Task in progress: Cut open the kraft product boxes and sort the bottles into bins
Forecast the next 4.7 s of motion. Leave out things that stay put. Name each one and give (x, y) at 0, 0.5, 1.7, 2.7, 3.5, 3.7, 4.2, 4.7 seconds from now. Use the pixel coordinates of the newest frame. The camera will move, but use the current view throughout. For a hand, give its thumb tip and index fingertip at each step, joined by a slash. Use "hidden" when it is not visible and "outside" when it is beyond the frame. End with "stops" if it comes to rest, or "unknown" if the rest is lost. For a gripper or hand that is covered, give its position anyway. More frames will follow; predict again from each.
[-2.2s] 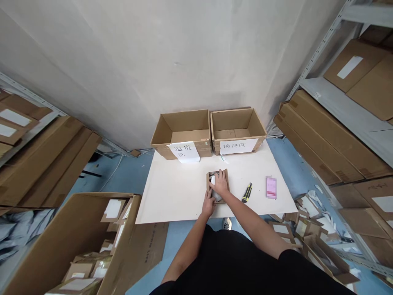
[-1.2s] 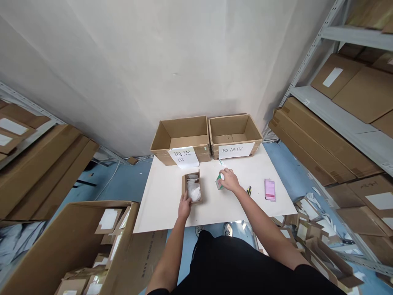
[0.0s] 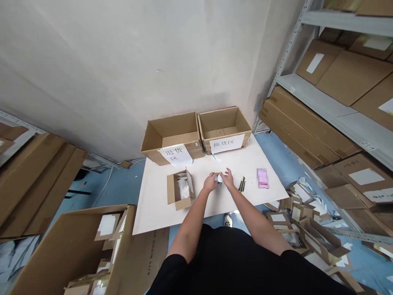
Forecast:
pale green bottle: hidden (217, 178) (221, 162) (214, 166) (216, 168) (215, 166) (215, 169) (217, 166)
left hand: (216, 182)/(219, 174) (216, 186)/(214, 172) (207, 167)/(204, 163) (218, 161)/(200, 144) (219, 163)/(201, 147) (219, 164)/(202, 149) (217, 164)/(201, 150) (218, 161)/(203, 149)
right hand: (220, 173)/(225, 169) (221, 176)/(218, 174) (219, 153)/(221, 149) (212, 176)/(223, 151) (215, 180)/(223, 156) (214, 181)/(224, 156) (212, 180)/(224, 157) (214, 177)/(225, 157)

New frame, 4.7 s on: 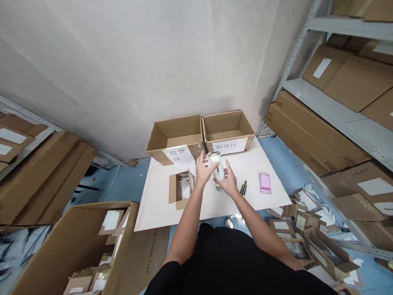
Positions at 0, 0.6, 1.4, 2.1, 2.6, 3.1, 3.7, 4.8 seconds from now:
small green product carton: (218, 186) (218, 186) (219, 187) (216, 185) (216, 185) (216, 186) (216, 185) (209, 131)
pale green bottle: (217, 167) (217, 167) (218, 180) hidden hidden hidden hidden hidden
left hand: (219, 163)/(205, 151) (216, 164)/(207, 155) (220, 183)/(218, 172) (216, 183)/(215, 178) (216, 184)/(216, 180) (214, 188)/(214, 183) (217, 190)/(217, 183) (205, 122)/(206, 119)
right hand: (214, 178)/(226, 159) (222, 181)/(222, 177) (224, 177)/(223, 184) (218, 189)/(217, 181) (219, 190)/(217, 182) (221, 186)/(220, 181) (220, 190)/(219, 184) (210, 120)/(208, 121)

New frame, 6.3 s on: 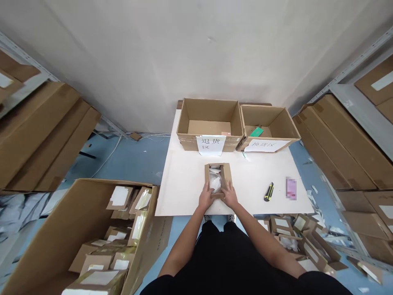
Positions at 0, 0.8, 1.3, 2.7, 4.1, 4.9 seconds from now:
open kraft box with plastic padding: (217, 179) (291, 172) outside hidden hidden hidden
taped kraft parcel with white label: (96, 283) (96, 283) (96, 283) (96, 283) (115, 280) (159, 217)
left hand: (213, 199)/(214, 191) (282, 190)/(283, 188) outside (269, 215)/(273, 204) outside (153, 258)/(147, 248)
right hand: (222, 197)/(219, 190) (293, 196)/(291, 192) outside (280, 211)/(279, 199) (128, 294)/(108, 285) (169, 238)/(160, 233)

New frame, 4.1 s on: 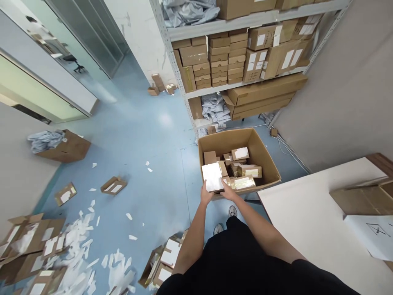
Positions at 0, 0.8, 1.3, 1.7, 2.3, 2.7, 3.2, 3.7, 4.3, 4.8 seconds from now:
taped kraft parcel with white label: (213, 177) (280, 204) (389, 294) outside outside outside outside outside outside outside
left hand: (214, 193)/(207, 180) (259, 208)/(263, 199) (326, 274)/(333, 260) (342, 287)/(350, 265) (365, 282)/(391, 278) (354, 278)/(378, 270) outside/(381, 280) outside/(386, 285) outside/(388, 284) outside
right hand: (221, 193)/(220, 177) (277, 216)/(278, 206) (338, 294)/(350, 282) outside/(362, 289) outside outside outside outside outside outside

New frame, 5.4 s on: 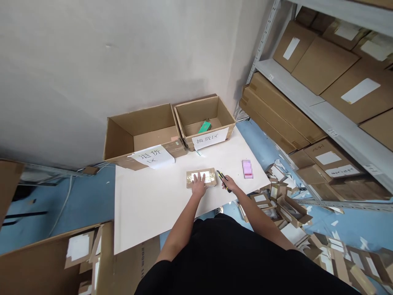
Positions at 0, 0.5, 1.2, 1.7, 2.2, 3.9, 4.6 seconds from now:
taped kraft parcel with white label: (201, 178) (200, 178) (199, 179) (202, 178) (198, 181) (189, 184) (173, 185)
black and yellow utility knife: (224, 181) (222, 181) (215, 171) (215, 184) (216, 168) (202, 187) (178, 192)
left hand: (207, 186)/(205, 173) (208, 186)/(204, 174) (196, 186)/(189, 177) (200, 186)/(203, 173) (200, 185)/(197, 177) (171, 192)/(170, 189) (170, 197)/(169, 195)
right hand: (220, 177)/(223, 180) (217, 180)/(221, 185) (206, 174)/(213, 173) (210, 186)/(217, 183) (213, 167)/(214, 170) (200, 182)/(202, 186) (178, 187)/(180, 189)

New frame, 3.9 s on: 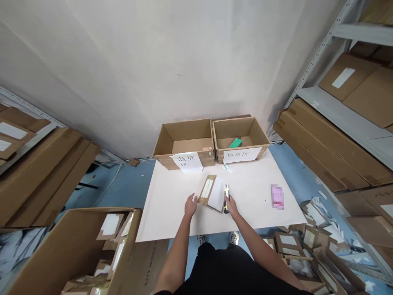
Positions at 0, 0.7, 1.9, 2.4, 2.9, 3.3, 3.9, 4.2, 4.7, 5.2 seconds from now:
taped kraft parcel with white label: (212, 193) (198, 190) (199, 193) (202, 192) (202, 195) (202, 194) (202, 194) (202, 193) (194, 190) (195, 195)
black and yellow utility knife: (226, 199) (206, 197) (199, 183) (211, 206) (224, 211) (223, 206) (221, 200) (225, 208) (211, 189) (213, 199)
left hand: (195, 196)/(194, 192) (192, 201)/(192, 199) (199, 206)/(198, 187) (199, 206)/(198, 186) (206, 202)/(200, 191) (204, 201)/(206, 189) (204, 201)/(205, 189) (204, 200)/(205, 189) (189, 198)/(187, 189) (191, 205)/(196, 190)
right hand: (224, 194)/(225, 199) (203, 192)/(204, 195) (196, 183)/(200, 183) (210, 209)/(212, 206) (222, 210)/(225, 211) (222, 202)/(222, 205) (219, 198)/(220, 207) (223, 205)/(224, 214) (205, 187)/(211, 188) (206, 200)/(213, 200)

